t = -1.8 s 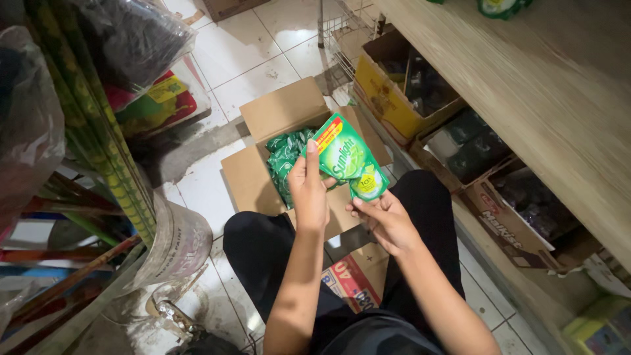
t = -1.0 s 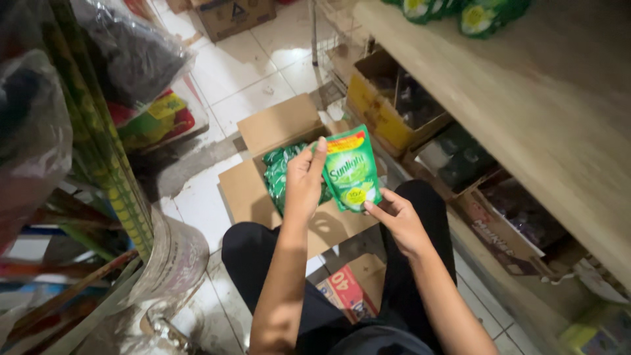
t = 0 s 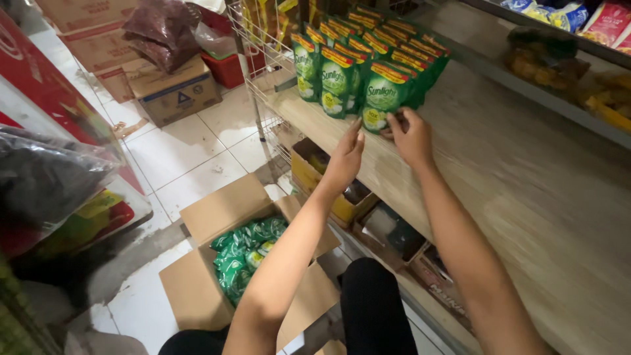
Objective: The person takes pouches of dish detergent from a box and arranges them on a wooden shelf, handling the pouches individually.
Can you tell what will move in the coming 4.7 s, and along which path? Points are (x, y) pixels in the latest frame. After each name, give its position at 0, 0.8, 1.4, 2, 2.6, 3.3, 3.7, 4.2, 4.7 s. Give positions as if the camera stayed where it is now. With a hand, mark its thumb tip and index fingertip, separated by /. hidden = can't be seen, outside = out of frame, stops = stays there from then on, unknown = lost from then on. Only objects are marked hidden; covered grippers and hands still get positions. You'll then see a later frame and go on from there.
green Sunlight detergent pouch: (384, 98) (375, 113) stops
green Sunlight detergent pouch: hidden hidden hidden (266, 265) (282, 270) (258, 231) (271, 227) stops
left hand: (363, 134)/(359, 119) (332, 208)/(329, 186) (252, 275)/(241, 261) (263, 268)/(251, 260) (269, 248)/(276, 266) (254, 236)/(253, 226) (263, 235)/(260, 225) (263, 237)/(259, 223) (258, 234)/(259, 224)
right hand: (387, 116)/(389, 115) (396, 136)/(397, 137) (272, 276)/(268, 266) (274, 273)/(269, 265) (291, 279)/(290, 270) (285, 251)/(269, 243) (293, 227)/(290, 216) (301, 225)/(297, 218) (302, 226)/(298, 221)

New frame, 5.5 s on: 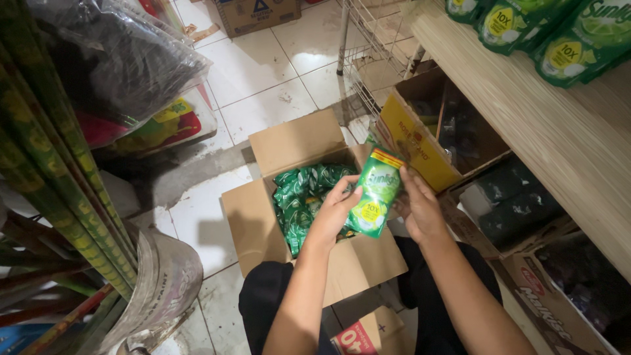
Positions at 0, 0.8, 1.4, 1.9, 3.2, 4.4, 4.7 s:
green Sunlight detergent pouch: (376, 192) (374, 196) (360, 195) (481, 142) (580, 72) stops
left hand: (362, 189)/(367, 182) (362, 188)/(367, 188) (353, 175)/(349, 175) (447, 131)/(433, 96) (393, 183)/(388, 146) (305, 216)/(304, 206) (297, 213)/(291, 206)
right hand: (405, 171)/(396, 169) (408, 173)/(400, 169) (371, 194)/(373, 179) (477, 148)/(473, 152) (454, 169)/(463, 150) (330, 223)/(338, 218) (329, 223)/(332, 219)

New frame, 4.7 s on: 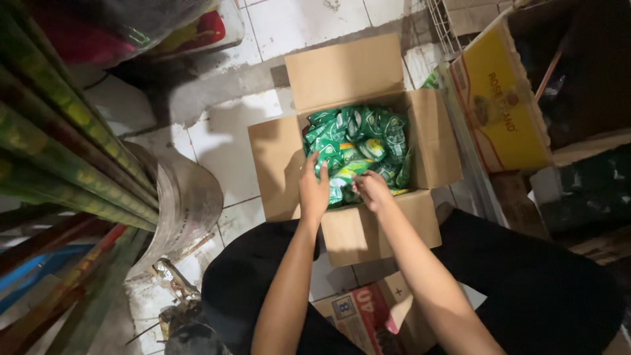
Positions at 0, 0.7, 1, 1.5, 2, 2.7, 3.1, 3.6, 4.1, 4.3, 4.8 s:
green Sunlight detergent pouch: (347, 176) (318, 157) (316, 150) (385, 170) (421, 219) (510, 216) (551, 232) (582, 251) outside outside outside
green Sunlight detergent pouch: hidden (367, 146) (367, 162) (446, 247) outside outside outside hidden outside outside outside
left hand: (323, 164)/(317, 153) (308, 151)/(316, 152) (309, 146)/(317, 156) (383, 182)/(392, 179) (441, 271)/(448, 258) (532, 291)/(534, 269) (572, 301)/(561, 283) (602, 275)/(596, 251) outside outside outside
right hand: (351, 176)/(355, 172) (368, 150)/(366, 153) (379, 170)/(380, 172) (442, 255)/(447, 252) (489, 343)/(487, 325) (539, 332)/(528, 317) (555, 325)/(542, 303) outside outside outside outside

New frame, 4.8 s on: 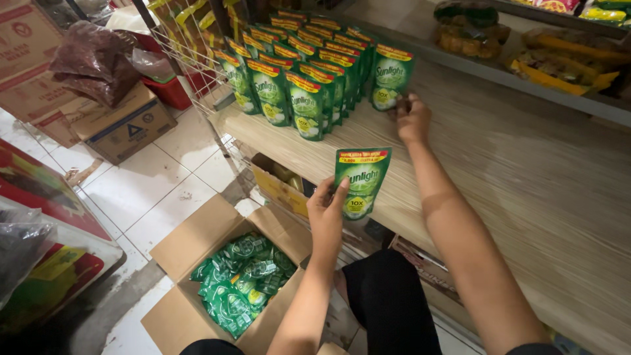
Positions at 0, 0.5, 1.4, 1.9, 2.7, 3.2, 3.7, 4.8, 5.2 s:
green Sunlight detergent pouch: (360, 182) (340, 193) (398, 116) (395, 98) (388, 82) (372, 76) stops
left hand: (346, 182)/(347, 176) (329, 181)/(331, 172) (368, 143)/(357, 122) (367, 149)/(360, 121) (380, 129)/(371, 100) (377, 134)/(372, 105) (247, 242)/(234, 217) (243, 303)/(231, 292) (238, 294)/(227, 285)
right hand: (400, 97)/(399, 100) (391, 98)/(386, 94) (398, 121)/(396, 127) (394, 109)/(395, 114) (384, 121)/(386, 101) (393, 115)/(405, 98) (310, 201)/(299, 191) (275, 308)/(262, 283) (271, 300)/(266, 294)

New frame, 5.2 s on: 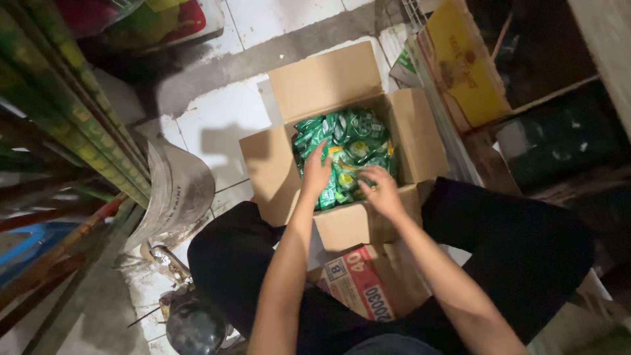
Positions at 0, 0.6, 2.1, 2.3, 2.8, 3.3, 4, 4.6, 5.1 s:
green Sunlight detergent pouch: (350, 177) (367, 175) outside outside outside outside hidden hidden hidden
left hand: (331, 155)/(324, 139) (356, 151)/(356, 149) (592, 87)/(584, 80) outside outside outside (426, 127)/(428, 95) (311, 167)/(311, 155) (325, 166)/(324, 155)
right hand: (359, 182)/(358, 174) (393, 176)/(410, 144) outside outside outside outside (504, 120)/(513, 97) (330, 180)/(317, 160) (371, 180)/(378, 158)

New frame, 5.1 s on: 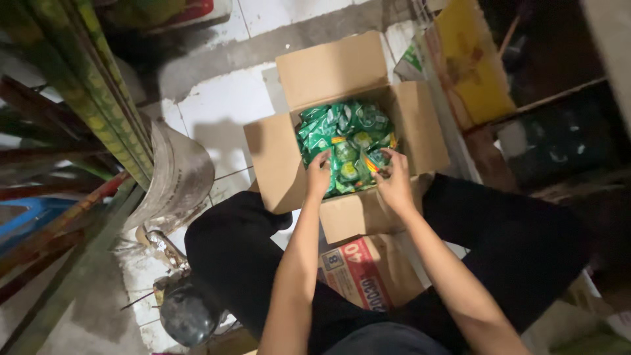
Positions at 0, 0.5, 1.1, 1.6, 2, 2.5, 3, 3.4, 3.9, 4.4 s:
green Sunlight detergent pouch: (377, 165) (434, 213) outside outside outside outside hidden hidden hidden hidden
green Sunlight detergent pouch: hidden hidden hidden hidden hidden hidden hidden (370, 189) (370, 192) (395, 167)
left hand: (329, 161)/(330, 150) (408, 209)/(412, 186) (581, 141)/(572, 130) outside outside outside (331, 148)/(331, 136) (319, 177)/(318, 160) (340, 178)/(333, 170) (347, 151)/(345, 148)
right hand: (376, 175)/(383, 153) (463, 188)/(472, 160) (630, 191)/(610, 173) outside outside outside (371, 168)/(373, 163) (352, 196)/(353, 193) (357, 199)/(357, 193) (379, 178)/(380, 176)

